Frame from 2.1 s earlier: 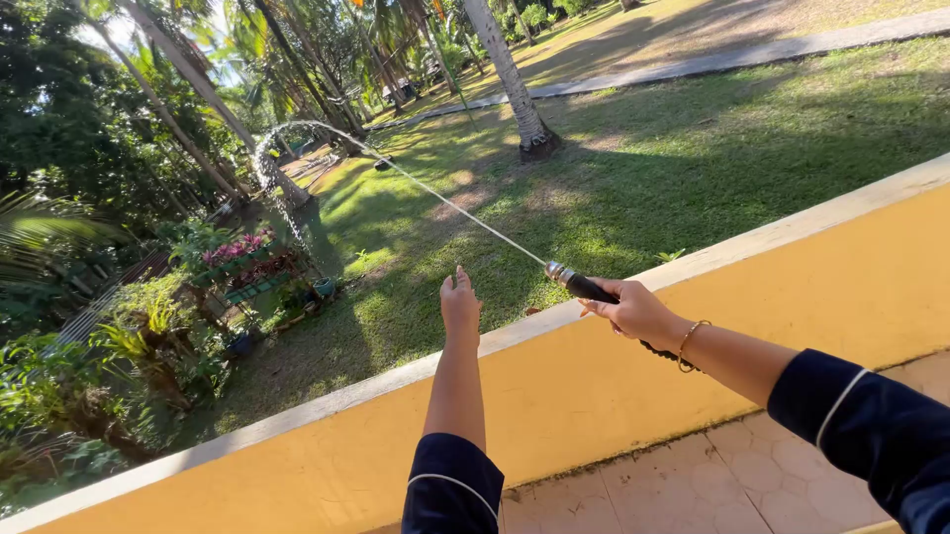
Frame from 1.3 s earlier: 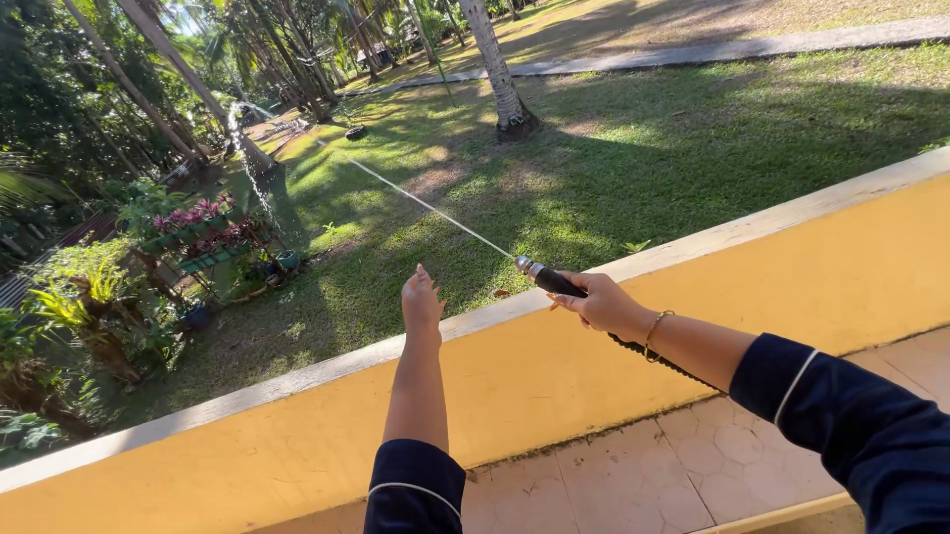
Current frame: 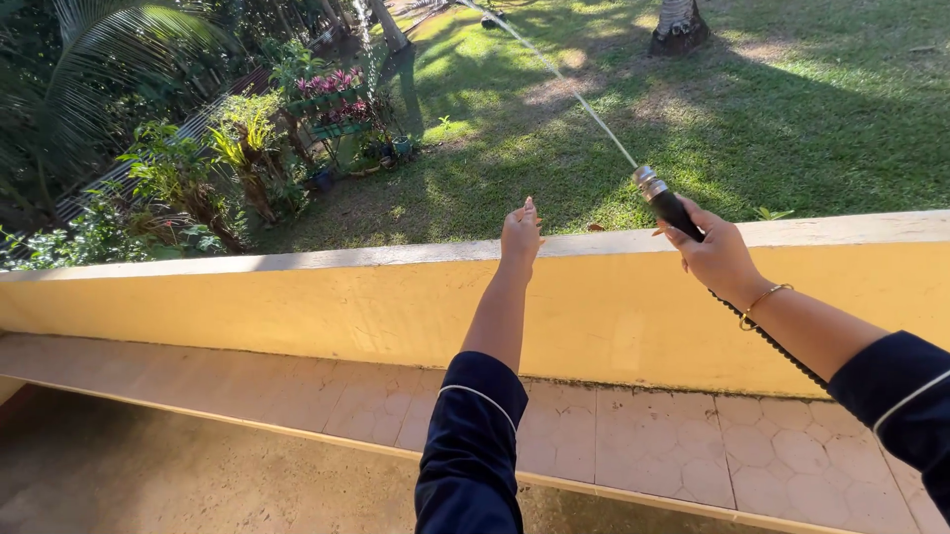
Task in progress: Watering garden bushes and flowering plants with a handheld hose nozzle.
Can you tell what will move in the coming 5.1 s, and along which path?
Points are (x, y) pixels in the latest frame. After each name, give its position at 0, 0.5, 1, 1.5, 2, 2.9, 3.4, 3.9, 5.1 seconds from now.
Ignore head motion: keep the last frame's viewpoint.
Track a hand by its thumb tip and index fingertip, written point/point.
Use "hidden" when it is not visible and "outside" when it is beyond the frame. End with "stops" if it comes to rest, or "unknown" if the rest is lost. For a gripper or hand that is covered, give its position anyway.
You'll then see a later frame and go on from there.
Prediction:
black ribbed hose with metal nozzle: (665, 202) (648, 202) (622, 223) (644, 204) (646, 198) (653, 201) (649, 200) (646, 201) (641, 190)
left hand: (527, 201)/(523, 208) (522, 207)/(529, 219) (517, 215)/(526, 227) (519, 224)/(524, 235) (518, 221)/(524, 233) (505, 217)/(512, 223) (502, 215)/(511, 222) (483, 213)/(490, 219) (450, 202)/(460, 212)
right hand: (668, 230)/(675, 203) (657, 232)/(649, 205) (643, 249)/(625, 211) (672, 218)/(652, 189) (679, 211)/(655, 183) (684, 216)/(663, 185) (679, 218)/(657, 186) (672, 218)/(653, 188) (656, 212)/(650, 182)

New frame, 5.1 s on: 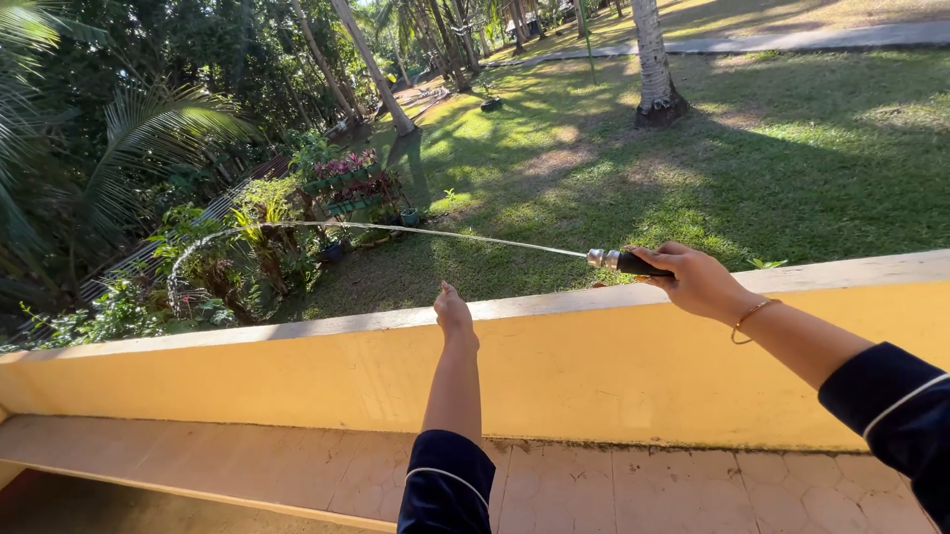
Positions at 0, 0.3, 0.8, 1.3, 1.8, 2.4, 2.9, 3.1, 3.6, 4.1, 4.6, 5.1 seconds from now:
black ribbed hose with metal nozzle: (628, 261) (628, 266) (635, 259) (638, 261) (640, 259) (637, 259) (643, 255) (644, 255) (639, 245) (639, 249) (644, 251) (652, 238)
right hand: (645, 281)/(635, 254) (647, 285)/(632, 255) (653, 278)/(637, 247) (656, 281)/(641, 250) (657, 279)/(643, 247) (659, 277)/(635, 247) (673, 272)/(648, 243) (673, 272)/(645, 241) (662, 268)/(640, 229) (664, 269)/(648, 235) (669, 271)/(650, 234) (670, 261)/(659, 227)

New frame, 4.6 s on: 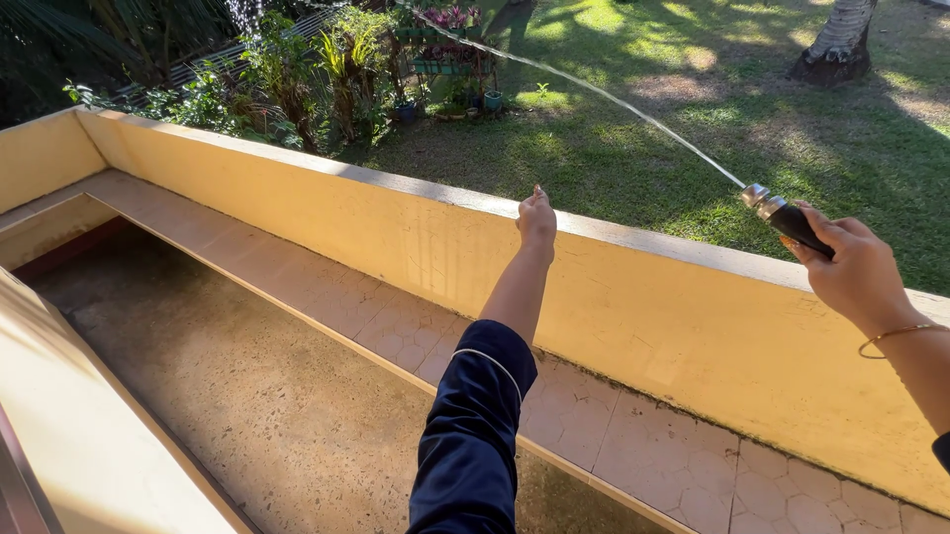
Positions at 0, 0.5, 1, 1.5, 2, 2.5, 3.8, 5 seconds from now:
black ribbed hose with metal nozzle: (785, 218) (804, 207) (801, 209) (796, 208) (786, 214) (777, 214) (741, 220) (769, 199)
left hand: (536, 189)/(543, 199) (537, 190)/(543, 200) (536, 189)/(544, 199) (538, 185)/(554, 198) (537, 185)/(548, 196) (534, 184)/(543, 195) (522, 156)/(525, 164) (519, 154)/(528, 164)
right hand: (802, 251)/(805, 202) (811, 241)/(822, 197) (808, 242)/(817, 195) (802, 243)/(814, 196) (795, 250)/(803, 202) (788, 249)/(797, 201) (745, 247)/(750, 204) (773, 232)/(783, 185)

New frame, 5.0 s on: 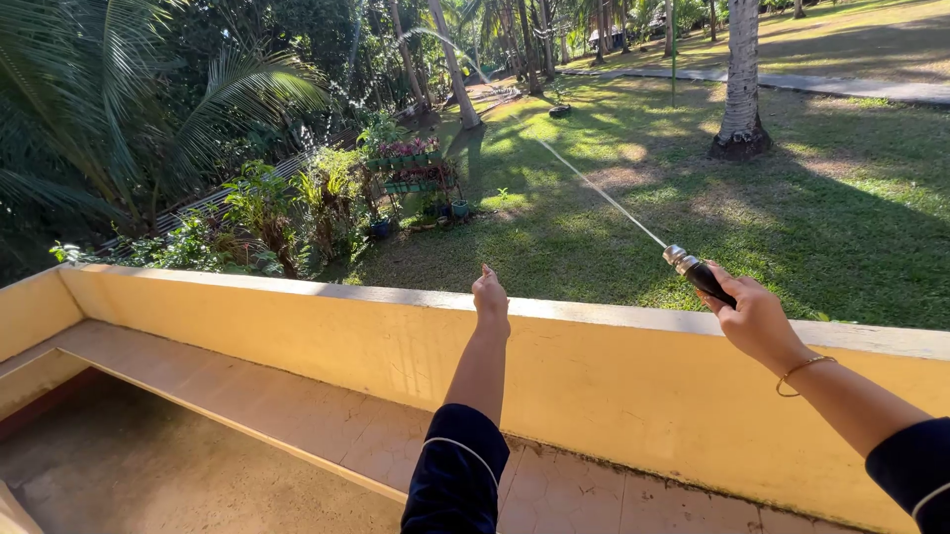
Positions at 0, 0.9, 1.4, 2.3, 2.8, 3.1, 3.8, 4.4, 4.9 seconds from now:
black ribbed hose with metal nozzle: (699, 274) (689, 276) (690, 289) (693, 296) (692, 309) (672, 329) (719, 420) (771, 489) (777, 488)
left hand: (483, 266)/(494, 272) (476, 276)/(495, 297) (478, 276)/(498, 298) (478, 291)/(498, 301) (486, 308)/(500, 311) (571, 332)/(589, 331) (714, 413)/(744, 422) (760, 477)/(801, 487) (753, 461)/(800, 484)
right hand: (711, 301)/(707, 261) (699, 302)/(699, 266) (705, 313)/(698, 279) (707, 322)/(701, 281) (702, 333)/(692, 299) (690, 351)/(675, 326) (747, 438)/(741, 394) outside outside

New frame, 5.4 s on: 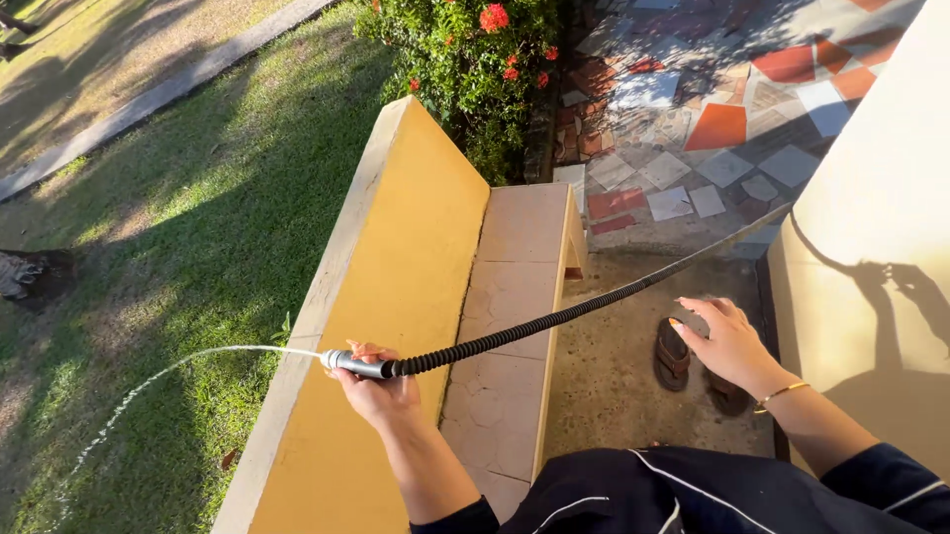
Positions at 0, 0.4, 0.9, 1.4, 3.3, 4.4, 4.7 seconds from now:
black ribbed hose with metal nozzle: (356, 365) (372, 314) (528, 279) (545, 299) (482, 248) (537, 171) (545, 151)
left hand: (332, 372)/(352, 348) (341, 313)/(369, 297) (520, 266)/(530, 258) (524, 285)/(545, 273) (468, 259)/(471, 244) (515, 214)/(535, 199) (527, 181)/(548, 165)
right hand: (679, 330)/(679, 303) (734, 364)/(739, 343) (639, 379)/(650, 307) (628, 305)/(619, 291) (752, 178)/(757, 171) outside outside

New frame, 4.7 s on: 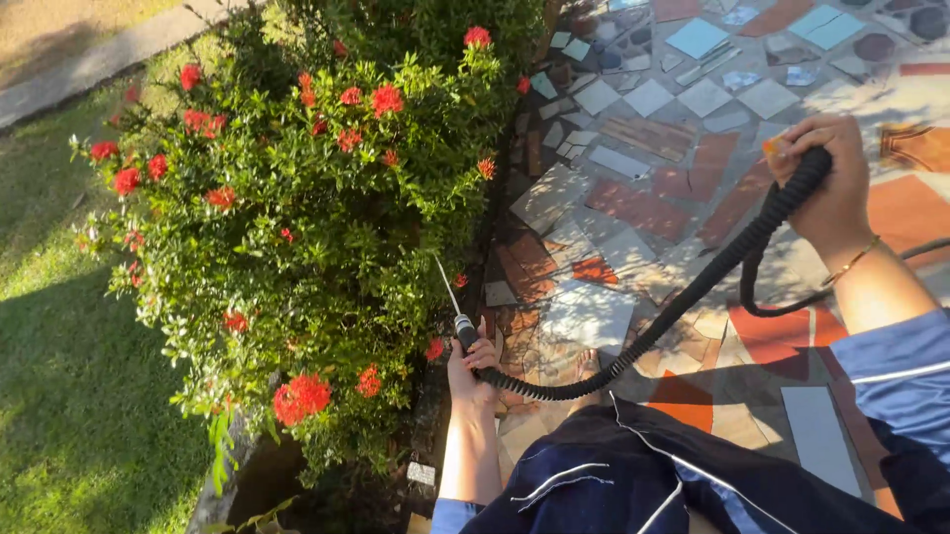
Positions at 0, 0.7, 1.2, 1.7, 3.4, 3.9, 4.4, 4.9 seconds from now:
black ribbed hose with metal nozzle: (469, 340) (451, 231) (428, 186) (409, 240) (474, 19) outside (540, 1) outside
left hand: (450, 335)/(479, 321) (427, 224)/(453, 214) (395, 206)/(405, 189) (385, 271)/(386, 241) (452, 21)/outside outside outside outside
right hand: (783, 156)/(800, 142) (852, 135)/(861, 131) (726, 68)/(716, 73) (410, 194)/(395, 214) unknown

